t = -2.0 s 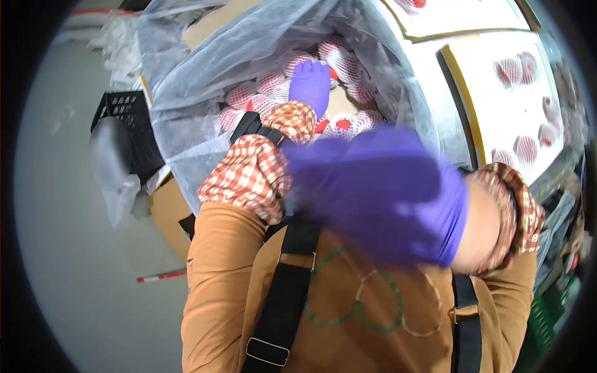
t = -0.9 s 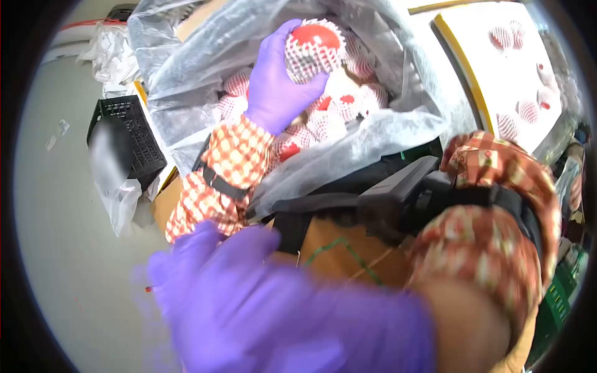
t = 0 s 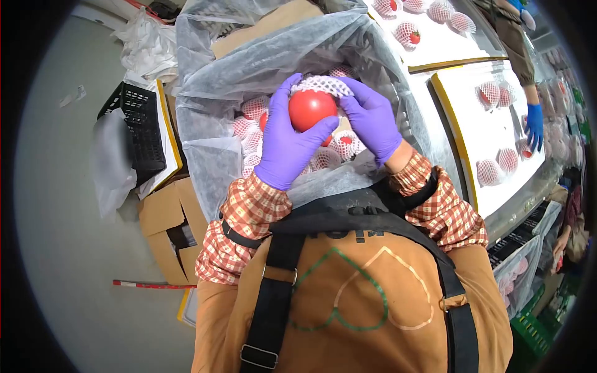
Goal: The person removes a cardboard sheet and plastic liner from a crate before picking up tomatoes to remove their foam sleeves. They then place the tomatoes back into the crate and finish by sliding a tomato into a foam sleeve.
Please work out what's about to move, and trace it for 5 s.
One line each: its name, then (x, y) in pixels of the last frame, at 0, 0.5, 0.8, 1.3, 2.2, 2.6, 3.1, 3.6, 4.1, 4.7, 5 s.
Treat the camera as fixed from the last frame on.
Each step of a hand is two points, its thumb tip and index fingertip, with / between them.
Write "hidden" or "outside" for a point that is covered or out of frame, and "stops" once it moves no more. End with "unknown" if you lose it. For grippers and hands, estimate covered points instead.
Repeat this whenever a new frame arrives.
red tomato: (312, 110) (296, 123) (306, 131) (356, 132) (428, 94) (439, 39) hidden hidden hidden hidden hidden
white foam net sleeve: (323, 87) (353, 125) (381, 94) (371, 108) (430, 98) (439, 39) hidden hidden hidden hidden hidden
red tomato: (364, 89) (364, 89) (364, 89) (364, 89) (364, 89) (364, 89) (357, 74) (342, 101) (285, 137) stops
white foam net sleeve: (364, 89) (364, 89) (364, 89) (364, 89) (364, 89) (364, 89) (352, 69) (341, 79) (310, 117) (343, 117) (335, 107)
left hand: (338, 122)/(298, 80) (250, 112)/(296, 106) (277, 121)/(302, 115) (313, 127)/(323, 118) (405, 148)/(420, 111) (349, 96)/(335, 98) (351, 87)/(350, 90) (329, 106)/(330, 94) (302, 140)/(290, 100) (266, 125)/(287, 117) (300, 154)/(274, 111)
right hand: (338, 93)/(333, 82) (391, 110)/(364, 97) (385, 119)/(376, 97) (382, 133)/(359, 104) (437, 103)/(428, 82) (461, 63)/(451, 60) (430, 87)/(422, 71) (357, 100)/(347, 92) (335, 117)/(323, 113) (372, 111)/(350, 94) (344, 126)/(338, 102)

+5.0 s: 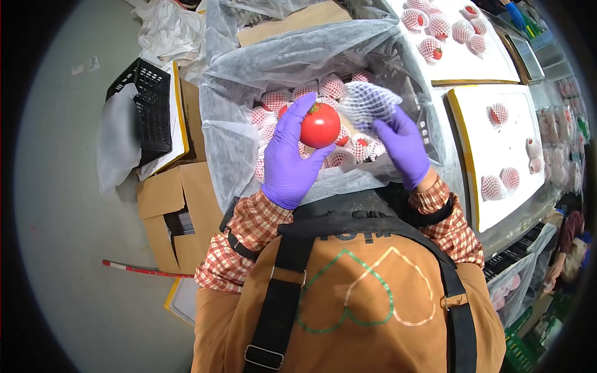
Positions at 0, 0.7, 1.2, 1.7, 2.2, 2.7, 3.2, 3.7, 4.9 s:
red tomato: (318, 125) (344, 153) (374, 131) (287, 12) (300, 14) stops
white foam net sleeve: (369, 104) (335, 127) (367, 124) (288, 12) (304, 15) stops
red tomato: (326, 108) (326, 108) (326, 108) (326, 108) (330, 110) (344, 91) (343, 126) (321, 123) (352, 131)
white foam net sleeve: (326, 108) (326, 108) (326, 108) (326, 108) (330, 110) (343, 93) (351, 103) (363, 139) (373, 109)
left hand: (330, 145)/(313, 99) (321, 139)/(319, 112) (356, 160)/(347, 110) (331, 28)/(301, 5) (325, 111)/(340, 99) (349, 117)/(343, 69) (362, 157)/(329, 94) (283, 106)/(321, 105) (334, 122)/(344, 129)
right hand: (373, 125)/(368, 101) (363, 165)/(340, 133) (373, 147)/(374, 109) (420, 119)/(415, 98) (402, 145)/(395, 129) (396, 126)/(391, 111) (367, 102)/(348, 100) (395, 126)/(374, 124) (358, 157)/(364, 101)

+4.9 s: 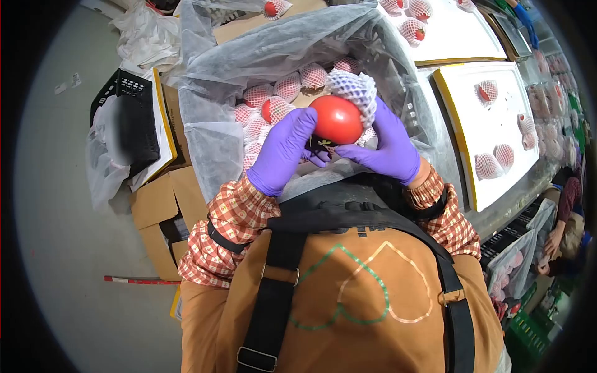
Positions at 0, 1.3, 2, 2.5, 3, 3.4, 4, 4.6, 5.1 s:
red tomato: (335, 119) (448, 47) hidden hidden hidden hidden hidden hidden hidden
white foam net sleeve: (354, 94) (449, 48) hidden hidden hidden hidden hidden hidden hidden
tomato in foam sleeve: (367, 101) (367, 101) (352, 98) (323, 114) (216, 8) (230, 21) stops
red tomato: (345, 66) (345, 66) (345, 66) (345, 66) (345, 66) (350, 67) (348, 83) (335, 105) (289, 105)
white foam net sleeve: (345, 66) (345, 66) (345, 66) (345, 66) (345, 66) (350, 67) (348, 82) (335, 90) (331, 124)
left hand: (314, 112)/(327, 119) (356, 107)/(353, 90) (359, 78)/(362, 93) (332, 125)/(314, 92) (241, 15)/outside (349, 82)/(350, 59) (357, 86)/(344, 75) (356, 138)/(322, 83) (256, 104)/(295, 85)
right hand: (343, 147)/(345, 87) (459, 51)/(446, 44) (417, 88)/(415, 63) (342, 95)/(330, 95) (399, 107)/(390, 92) (400, 129)/(393, 105) (393, 134)/(388, 106) (354, 96)/(347, 81) (349, 128)/(341, 122)

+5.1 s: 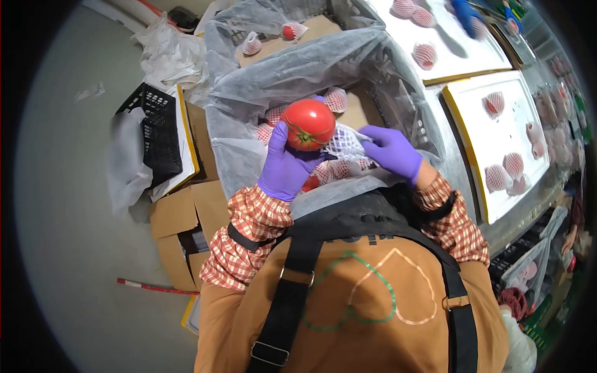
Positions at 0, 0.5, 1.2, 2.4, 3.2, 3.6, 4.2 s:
red tomato: (308, 124) (323, 137) (334, 127) (432, 90) hidden hidden hidden
white foam net sleeve: (346, 142) (378, 132) (365, 106) (433, 93) hidden hidden hidden
tomato in foam sleeve: (335, 100) (335, 100) (335, 100) (335, 100) (341, 105) (371, 120) (269, 43)
left hand: (279, 121)/(313, 106) (288, 119)/(329, 111) (341, 147)/(327, 92) (415, 126)/(419, 87) (348, 112)/(339, 95) (373, 132)/(369, 96) (327, 89)/(318, 63)
right hand: (362, 144)/(355, 140) (405, 117)/(379, 102) (351, 153)/(362, 100) (442, 95)/(439, 78) (435, 90)/(428, 79) (379, 120)/(381, 97) (410, 137)/(406, 118)

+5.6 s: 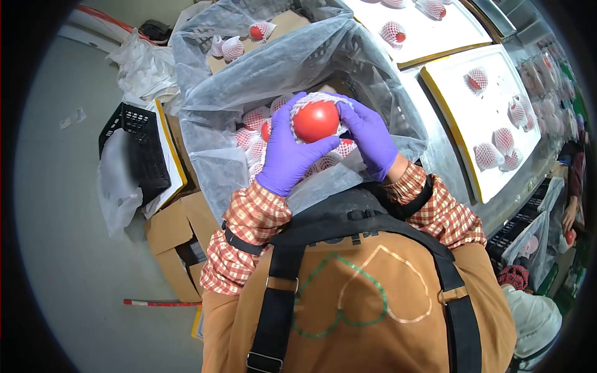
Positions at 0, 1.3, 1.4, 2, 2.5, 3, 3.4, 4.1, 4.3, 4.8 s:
red tomato: (315, 121) (313, 131) (311, 124) (349, 119) (375, 128) (405, 59) (420, 39) (432, 16) (435, 10) (435, 10)
white foam net sleeve: (319, 100) (396, 90) (379, 102) (367, 99) (347, 133) (409, 62) (420, 39) (432, 16) (435, 10) (435, 10)
red tomato: hidden hidden hidden hidden hidden hidden (349, 139) (344, 97) (335, 107) (305, 124)
white foam net sleeve: hidden hidden hidden hidden hidden hidden (351, 140) (349, 95) (345, 95) (311, 101)
left hand: (335, 142)/(302, 97) (311, 137)/(317, 119) (330, 148)/(316, 121) (329, 148)/(321, 106) (349, 118)/(358, 109) (386, 91)/(392, 59) (351, 149)/(343, 134) (348, 119)/(339, 78) (340, 131)/(328, 77) (315, 128)/(295, 96)
right hand: (341, 105)/(326, 98) (404, 114)/(398, 88) (385, 130)/(379, 105) (362, 134)/(354, 102) (411, 124)/(375, 113) (427, 61)/(410, 50) (434, 41)/(427, 42) (367, 97)/(369, 78) (340, 105)/(335, 93) (334, 103)/(328, 93)

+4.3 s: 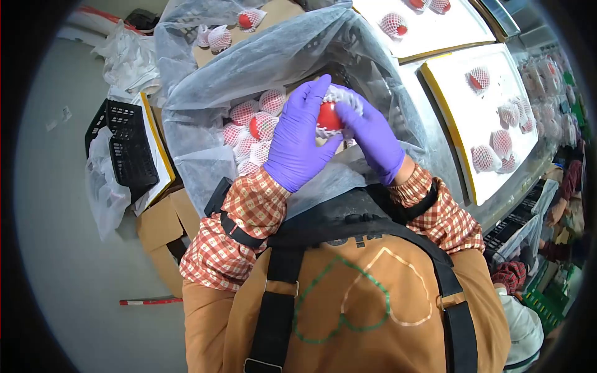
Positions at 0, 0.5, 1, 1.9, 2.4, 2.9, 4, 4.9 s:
red tomato: (331, 114) (299, 128) (276, 128) (332, 130) (363, 142) (400, 66) (387, 1) (387, 1)
white foam net sleeve: (343, 101) (307, 103) (336, 128) (346, 99) (328, 140) (399, 73) (387, 1) (387, 1)
red tomato: (356, 139) (356, 139) hidden hidden hidden hidden (338, 122) (309, 118)
white foam net sleeve: (356, 139) (356, 139) hidden hidden hidden hidden (338, 122) (319, 91)
left hand: (336, 137)/(324, 78) (309, 138)/(285, 97) (233, 116)/(292, 108) (332, 163)/(311, 112) (319, 135)/(335, 123) (399, 102)/(405, 60) (347, 137)/(343, 110) (331, 142)/(288, 90)
right hand: (337, 109)/(330, 93) (329, 107)/(323, 94) (380, 109)/(347, 100) (336, 162)/(346, 107) (406, 157)/(361, 122) (399, 81)/(411, 49) (415, 111)/(408, 91) (343, 120)/(334, 90)

